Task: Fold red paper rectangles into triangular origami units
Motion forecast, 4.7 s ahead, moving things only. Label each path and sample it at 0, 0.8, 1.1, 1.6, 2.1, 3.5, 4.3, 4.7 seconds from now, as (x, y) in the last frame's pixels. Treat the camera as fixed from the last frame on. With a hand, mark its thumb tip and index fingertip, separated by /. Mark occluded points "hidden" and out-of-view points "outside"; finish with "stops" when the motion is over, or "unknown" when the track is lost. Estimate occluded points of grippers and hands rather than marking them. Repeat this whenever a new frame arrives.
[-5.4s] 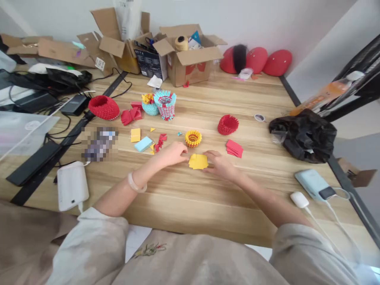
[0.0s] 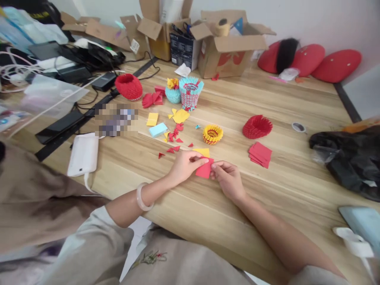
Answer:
red paper rectangle: (205, 168) (215, 166) (214, 166) (213, 168) (213, 169) (215, 162) (210, 166) (211, 165)
left hand: (209, 161)/(205, 164) (217, 174)/(210, 163) (214, 168)/(212, 163) (212, 169)/(213, 162) (212, 168)/(215, 163) (212, 166)/(212, 162) (208, 167)/(209, 165) (209, 165)/(210, 164)
right hand: (212, 166)/(210, 170) (215, 168)/(218, 167) (219, 165)/(217, 165) (217, 165)/(216, 166) (218, 165)/(217, 167) (216, 168)/(212, 171) (216, 168)/(216, 171) (217, 170)/(214, 167)

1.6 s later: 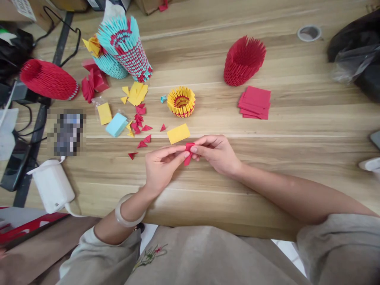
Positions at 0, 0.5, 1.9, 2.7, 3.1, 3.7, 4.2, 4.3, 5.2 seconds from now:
red paper rectangle: (189, 153) (189, 155) (189, 145) (185, 152) (184, 151) (187, 151) stops
left hand: (189, 153)/(187, 145) (189, 153)/(189, 146) (187, 151)/(185, 147) (185, 152)/(186, 149) (183, 150)/(185, 148) (189, 157)/(187, 151) (186, 156)/(189, 150) (186, 156)/(189, 151) (189, 153)/(186, 153)
right hand: (191, 149)/(191, 149) (192, 148)/(194, 150) (188, 154)/(189, 157) (190, 153)/(195, 155) (190, 158)/(188, 153) (191, 153)/(190, 149) stops

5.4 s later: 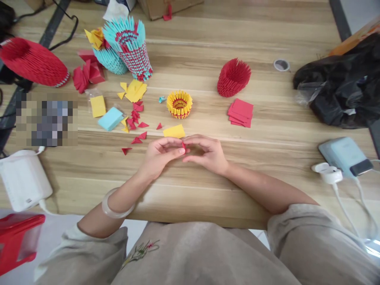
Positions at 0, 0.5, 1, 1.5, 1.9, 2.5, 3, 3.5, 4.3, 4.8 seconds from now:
red paper rectangle: (183, 147) (181, 149) (180, 143) (178, 138) (177, 140) (184, 139) (188, 142) (179, 129) (183, 130) (184, 131)
left hand: (187, 152)/(182, 144) (181, 150)/(182, 146) (184, 138)/(183, 142) (181, 134)/(179, 137) (182, 135)/(181, 137) (183, 136)/(183, 139) (185, 139)/(184, 141) (181, 128)/(178, 128) (185, 136)/(185, 131) (185, 139)/(186, 134)
right hand: (183, 161)/(183, 146) (186, 149)/(184, 146) (186, 140)/(183, 138) (189, 139)/(182, 139) (190, 143)/(182, 142) (187, 136)/(185, 137) (188, 134)/(186, 136) (187, 140)/(179, 140) (190, 131)/(190, 130) (189, 130)/(191, 132)

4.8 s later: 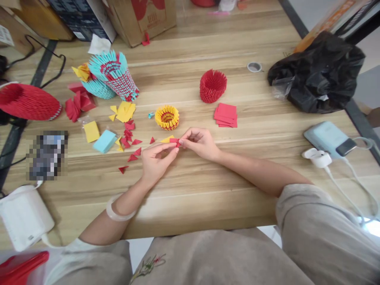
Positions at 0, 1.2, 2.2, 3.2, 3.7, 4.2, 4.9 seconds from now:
red paper rectangle: (175, 142) (176, 141) (176, 139) (172, 136) stops
left hand: (178, 150)/(178, 144) (178, 148)/(176, 142) (176, 143)/(173, 140) (172, 141)/(167, 138) stops

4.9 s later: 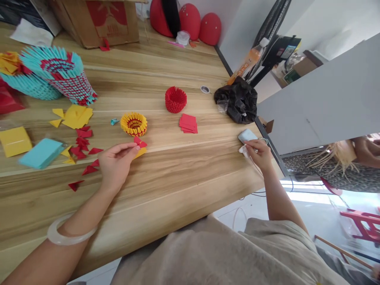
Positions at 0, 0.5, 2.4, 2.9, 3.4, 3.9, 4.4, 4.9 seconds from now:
red paper rectangle: (140, 142) (141, 144) (143, 147) (143, 147) (144, 150) (143, 151) (146, 155) (146, 157)
left hand: (141, 147)/(137, 143) (142, 147)/(138, 144) (143, 153)/(143, 149) (143, 152)/(142, 149) (144, 153)/(143, 150) (141, 151)/(142, 148) (145, 152)/(146, 150) (146, 154)/(144, 151)

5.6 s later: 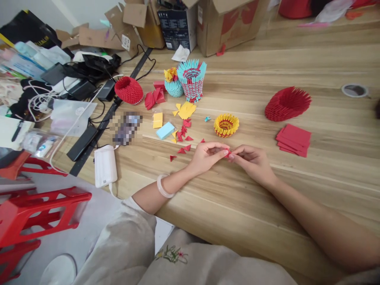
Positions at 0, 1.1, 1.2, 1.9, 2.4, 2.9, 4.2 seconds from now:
right hand: (229, 157)/(231, 159) (235, 152)/(234, 150) (237, 151)/(235, 149) (234, 154)/(233, 154) (232, 156)/(233, 155) (232, 155)/(232, 155) (234, 152)/(234, 151)

